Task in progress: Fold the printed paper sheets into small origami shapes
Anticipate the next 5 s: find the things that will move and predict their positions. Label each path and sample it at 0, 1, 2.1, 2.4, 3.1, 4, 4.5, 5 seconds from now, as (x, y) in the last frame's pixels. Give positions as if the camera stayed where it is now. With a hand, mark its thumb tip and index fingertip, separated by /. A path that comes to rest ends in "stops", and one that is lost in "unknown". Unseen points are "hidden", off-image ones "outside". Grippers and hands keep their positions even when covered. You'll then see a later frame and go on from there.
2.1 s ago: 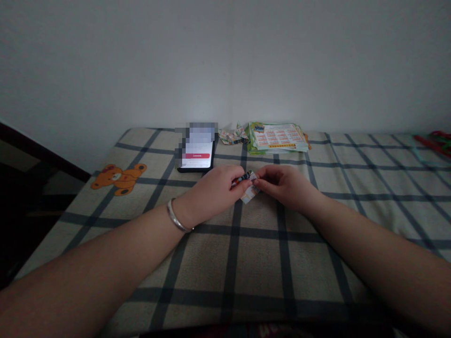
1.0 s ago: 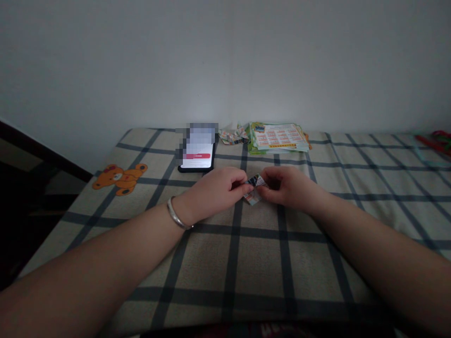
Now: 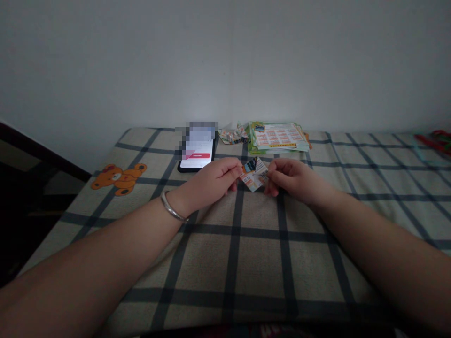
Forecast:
small folded printed paper: (254, 175) (249, 186) (254, 178) (249, 180) (249, 185) (252, 190) stops
left hand: (243, 171)/(239, 183) (249, 171)/(247, 177) (243, 174)/(245, 176) (241, 175)/(242, 176) (242, 182)/(245, 179) (248, 199)/(249, 190) (247, 195)/(242, 193) (245, 190)/(242, 192)
right hand: (261, 176)/(270, 183) (261, 181)/(268, 189) (263, 179)/(258, 172) (260, 186)/(256, 182) (263, 194)/(257, 195) (258, 201)/(263, 201) (262, 200)/(261, 195) (263, 193)/(269, 197)

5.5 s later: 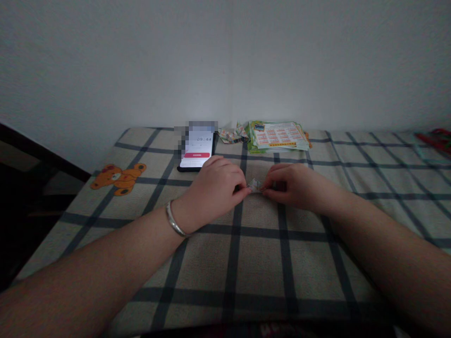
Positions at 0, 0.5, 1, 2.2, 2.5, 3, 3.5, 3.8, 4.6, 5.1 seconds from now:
left hand: (251, 191)/(243, 192) (249, 187)/(243, 191) (246, 186)/(249, 183) (247, 184)/(250, 180) (251, 190)/(255, 179) (250, 189)/(250, 188) (252, 194)/(251, 193) (252, 195)/(250, 193) (256, 196)/(257, 193) (251, 194)/(250, 192)
right hand: (264, 193)/(264, 195) (264, 188)/(261, 189) (265, 188)/(265, 186) (263, 185)/(263, 184) (264, 184)/(265, 185) (264, 183)/(266, 187) (264, 184)/(265, 184) (265, 183)/(263, 183) (264, 184)/(265, 184) (266, 188)/(264, 187)

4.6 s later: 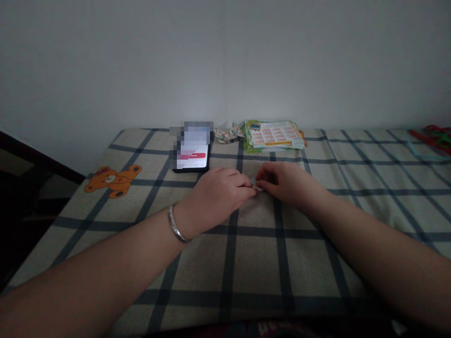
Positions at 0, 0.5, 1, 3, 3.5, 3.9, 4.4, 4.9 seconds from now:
left hand: (251, 196)/(253, 193) (247, 194)/(246, 192) (244, 197)/(252, 192) (236, 200)/(245, 199) unknown
right hand: (260, 183)/(261, 184) (261, 188)/(260, 186) (261, 188)/(260, 185) (280, 192)/(267, 195) (283, 193)/(270, 196) (276, 189)/(270, 191) (260, 189)/(256, 186) (264, 189)/(262, 187)

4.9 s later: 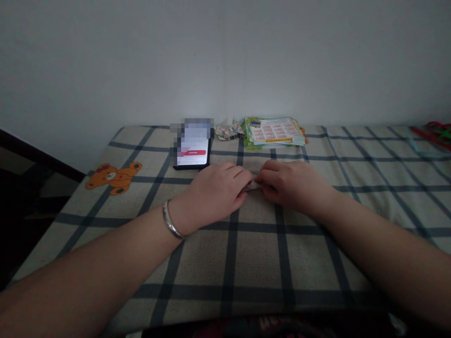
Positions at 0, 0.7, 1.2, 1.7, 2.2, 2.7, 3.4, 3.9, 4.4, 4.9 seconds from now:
small folded printed paper: (253, 184) (252, 181) (252, 180) (250, 177) (249, 178) (249, 177) (251, 175) (252, 174) (250, 175) (250, 170)
left hand: (244, 191)/(244, 187) (245, 187)/(241, 186) (249, 180)/(245, 180) (243, 175)/(246, 173) (247, 185)/(249, 174) (245, 184)/(251, 173) (248, 179)/(255, 165) (250, 177)/(254, 164) (248, 175)/(255, 161) (253, 182)/(257, 160)
right hand: (264, 185)/(263, 184) (264, 184)/(264, 183) (260, 179)/(259, 180) (257, 182)/(256, 181) (253, 182)/(255, 182) (251, 182)/(252, 182) (256, 179)/(256, 169) (261, 174)/(258, 170) (256, 185)/(250, 180) (258, 179)/(255, 179)

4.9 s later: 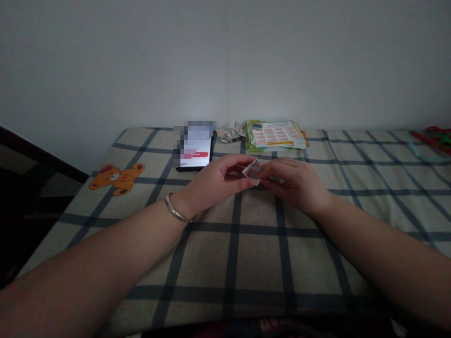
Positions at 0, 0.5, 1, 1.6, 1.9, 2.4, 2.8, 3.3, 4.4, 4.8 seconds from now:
left hand: (255, 184)/(259, 163) (255, 184)/(256, 166) (255, 178)/(256, 172) (252, 179)/(253, 177) (249, 177)/(247, 180) (251, 176)/(253, 175) (247, 175)/(246, 177) (247, 176)/(244, 180) (248, 176)/(253, 175) (245, 181)/(249, 182)

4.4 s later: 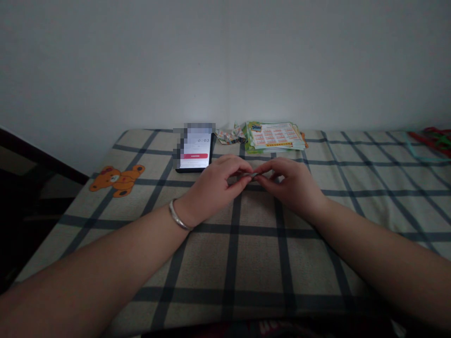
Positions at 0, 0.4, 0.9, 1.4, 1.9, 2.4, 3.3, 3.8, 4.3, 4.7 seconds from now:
small folded printed paper: (253, 175) (251, 179) (251, 183) (249, 180) (248, 183) (250, 181) (251, 184) stops
left hand: (248, 178)/(252, 176) (244, 182)/(248, 183) (242, 185)/(245, 186) (240, 183)/(243, 184) (238, 182)/(244, 181) (242, 179)/(243, 179) (247, 179)/(249, 181) (245, 179)/(248, 183) (246, 180)/(248, 184) (246, 185)/(246, 184)
right hand: (256, 178)/(253, 176) (253, 184)/(251, 183) (255, 186)/(251, 186) (256, 184)/(251, 183) (256, 183)/(251, 181) (259, 180)/(256, 179) (254, 186)/(251, 181) (253, 186)/(252, 184) stops

